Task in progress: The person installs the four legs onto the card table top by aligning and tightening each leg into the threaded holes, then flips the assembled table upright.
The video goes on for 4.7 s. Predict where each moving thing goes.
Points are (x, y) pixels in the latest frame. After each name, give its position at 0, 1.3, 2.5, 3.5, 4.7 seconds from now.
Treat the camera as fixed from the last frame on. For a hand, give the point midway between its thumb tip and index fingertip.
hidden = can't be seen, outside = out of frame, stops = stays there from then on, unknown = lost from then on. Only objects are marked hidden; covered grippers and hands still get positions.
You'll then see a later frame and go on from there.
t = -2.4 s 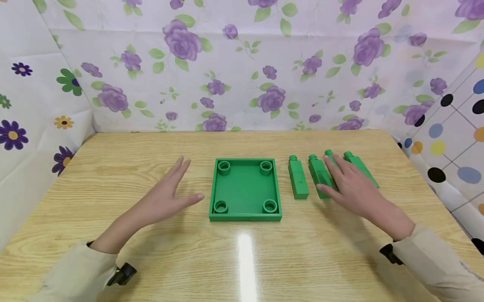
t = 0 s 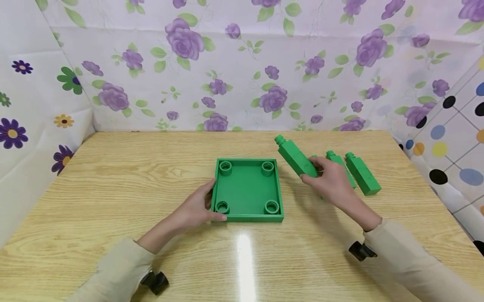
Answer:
green table leg: (297, 159) (276, 137) (231, 147) (224, 153) (224, 156)
right hand: (301, 167) (289, 129) (227, 132) (216, 139) (219, 143)

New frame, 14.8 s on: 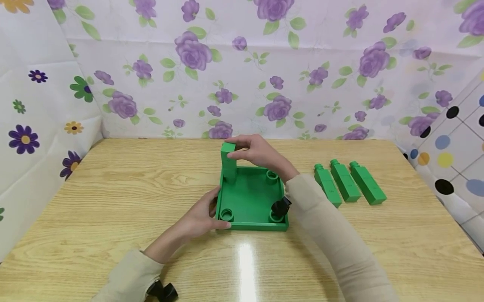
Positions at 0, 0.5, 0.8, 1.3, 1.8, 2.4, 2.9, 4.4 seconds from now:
right hand: (225, 148) (224, 149) (224, 149) (224, 149) (241, 155) (287, 172) (319, 182) (321, 199)

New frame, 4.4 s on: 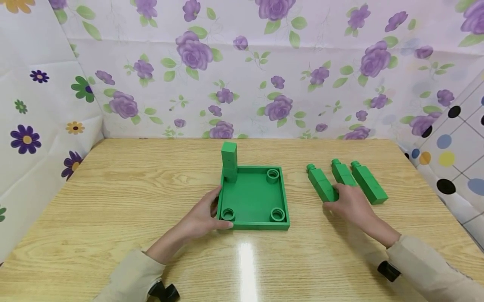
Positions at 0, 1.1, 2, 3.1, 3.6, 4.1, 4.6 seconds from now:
green table leg: (322, 185) (317, 158) (309, 148) (278, 156) (277, 159) stops
right hand: (322, 198) (325, 162) (319, 136) (274, 140) (271, 146) stops

